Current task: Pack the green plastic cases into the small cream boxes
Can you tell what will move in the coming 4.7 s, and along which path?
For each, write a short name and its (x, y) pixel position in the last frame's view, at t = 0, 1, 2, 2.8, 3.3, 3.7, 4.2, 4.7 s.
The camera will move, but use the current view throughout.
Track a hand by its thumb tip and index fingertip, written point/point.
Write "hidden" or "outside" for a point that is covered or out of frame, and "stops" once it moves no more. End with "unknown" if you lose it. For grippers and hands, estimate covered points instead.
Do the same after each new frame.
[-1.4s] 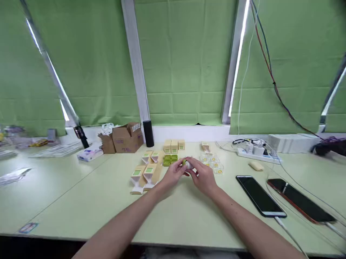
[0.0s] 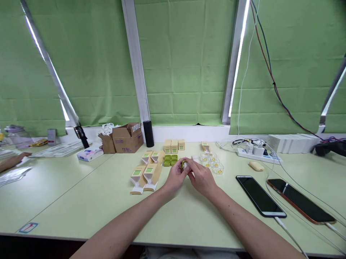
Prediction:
green plastic case with white insert: (184, 165) (185, 165) (188, 164) (186, 164) (181, 159) (179, 157) stops
left hand: (190, 166)/(188, 158) (188, 165)/(187, 158) (185, 171)/(190, 159) (186, 169)/(187, 159) (183, 160)/(184, 161) (180, 158)/(182, 162) stops
right hand: (191, 169)/(184, 159) (188, 170)/(185, 158) (193, 159)/(192, 161) (193, 160)/(190, 166) (204, 165)/(204, 166) (213, 168)/(214, 169) (202, 175)/(196, 173) (199, 171)/(193, 164)

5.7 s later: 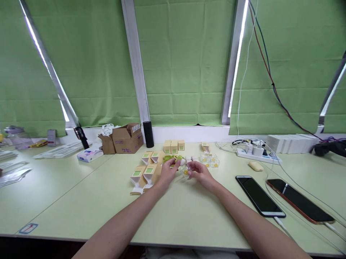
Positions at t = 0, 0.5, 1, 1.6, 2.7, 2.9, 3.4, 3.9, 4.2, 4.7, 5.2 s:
green plastic case with white insert: (179, 159) (181, 161) (182, 163) (183, 164) (186, 163) (187, 164) (187, 161) (193, 159) (189, 162) (186, 165) (186, 172)
clear plastic cover with yellow sticker: (186, 171) (186, 168) (187, 168) (186, 170) (186, 167) (187, 167) (189, 164) (193, 161) (190, 164) (186, 169) (186, 177)
left hand: (181, 160)/(181, 162) (184, 162)/(183, 163) (185, 164)/(185, 163) (185, 166)/(184, 163) (187, 167)/(183, 160) (187, 167)/(184, 161) (184, 164)/(183, 159) (184, 164)/(183, 163) (186, 166)/(184, 159) (188, 171)/(185, 160) (187, 177)/(188, 167)
right hand: (187, 173)/(187, 167) (188, 169)/(187, 165) (189, 169)/(188, 164) (187, 171)/(187, 163) (188, 168)/(188, 160) (188, 167)/(188, 160) (193, 163)/(190, 157) (198, 159)/(197, 158) (194, 164)/(196, 156) (189, 172)/(193, 158) (194, 163)/(197, 158)

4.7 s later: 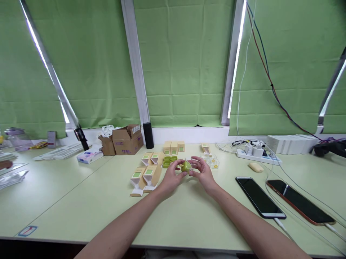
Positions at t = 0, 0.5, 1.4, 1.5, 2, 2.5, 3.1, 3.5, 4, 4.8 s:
green plastic case with white insert: (186, 166) (186, 173) stops
clear plastic cover with yellow sticker: (186, 170) (186, 178) stops
small cream box: (205, 148) (205, 148) (205, 148) (205, 148) (205, 148) (203, 147) (203, 144) (191, 135) (178, 147) (191, 167)
left hand: (188, 172)/(185, 161) (187, 178)/(188, 169) (179, 169)/(181, 168) (179, 169)/(181, 168) (179, 167)/(182, 168) (179, 166)/(182, 168) (179, 165)/(182, 166) (177, 158)/(180, 157) (176, 147)/(180, 155) (182, 167)/(185, 161)
right hand: (189, 173)/(193, 159) (194, 164)/(197, 159) (195, 165)/(196, 161) (195, 164)/(196, 161) (206, 155)/(203, 154) (203, 148)/(206, 156) (203, 146)/(204, 151) (199, 150)/(193, 145) (191, 176)/(183, 176) (201, 167)/(198, 157)

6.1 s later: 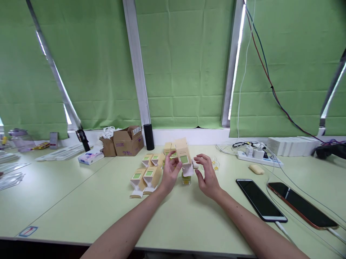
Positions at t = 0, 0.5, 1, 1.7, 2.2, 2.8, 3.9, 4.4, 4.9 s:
small cream box: (183, 155) (188, 160) (189, 162) (188, 165) (190, 166) (190, 163) (187, 159) stops
left hand: (182, 161)/(175, 152) (183, 163)/(180, 156) (187, 169)/(186, 159) (187, 167)/(186, 160) (189, 168)/(187, 160) (191, 172)/(187, 158) (186, 168)/(182, 160) stops

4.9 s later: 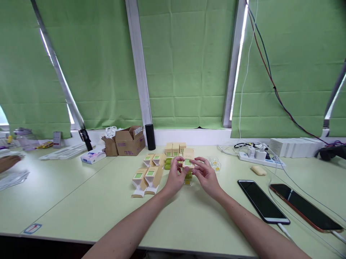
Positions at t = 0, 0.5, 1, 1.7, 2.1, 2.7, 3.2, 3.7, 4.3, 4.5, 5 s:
green plastic case with white insert: (188, 176) (188, 176) (188, 176) (188, 176) (189, 175) (197, 171) (197, 171) (198, 171) (199, 169) (201, 163) (193, 162)
clear plastic cover with yellow sticker: (188, 182) (188, 182) (188, 182) (188, 182) (189, 180) (197, 176) (197, 176) (198, 176) (199, 175) (200, 167) (193, 166)
small cream box: (188, 159) (188, 159) (188, 155) (177, 156) (178, 161) (186, 174) (187, 174) (188, 176) (189, 177) (190, 178) (191, 180)
left hand: (188, 166)/(184, 161) (188, 165)/(184, 160) (186, 165)/(183, 155) (179, 160)/(174, 156) (179, 165)/(177, 159) (186, 174)/(182, 162) (184, 165)/(184, 165) (184, 167)/(184, 163) (179, 174)/(185, 165) (179, 174)/(185, 165) (181, 175)/(187, 166)
right hand: (194, 169)/(190, 162) (193, 168)/(190, 161) (190, 174)/(187, 162) (191, 178)/(184, 170) (193, 181)/(190, 172) (200, 177)/(199, 171) (201, 177)/(199, 171) (200, 177)/(198, 171) (201, 174)/(199, 168) (202, 166)/(202, 160) (197, 166)/(196, 159)

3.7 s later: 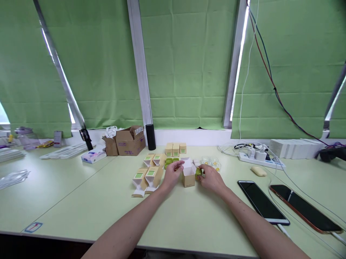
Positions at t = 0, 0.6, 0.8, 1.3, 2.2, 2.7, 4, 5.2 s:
green plastic case with white insert: (198, 171) (199, 170) (201, 163) (194, 162) (192, 171) (191, 174) (191, 177) (191, 177)
clear plastic cover with yellow sticker: (198, 176) (199, 175) (201, 167) (193, 166) (192, 175) hidden hidden hidden
left hand: (184, 167)/(185, 163) (179, 174)/(185, 165) (179, 174)/(185, 165) (182, 175)/(188, 166) (182, 175)/(188, 166) (181, 175)/(187, 166) (181, 175)/(188, 166) (191, 173)/(186, 167)
right hand: (200, 177)/(199, 171) (201, 174)/(199, 168) (202, 166)/(202, 161) (197, 166)/(196, 159) (196, 176)/(193, 170) (195, 172)/(193, 174) (202, 167)/(197, 165) (199, 171)/(198, 164)

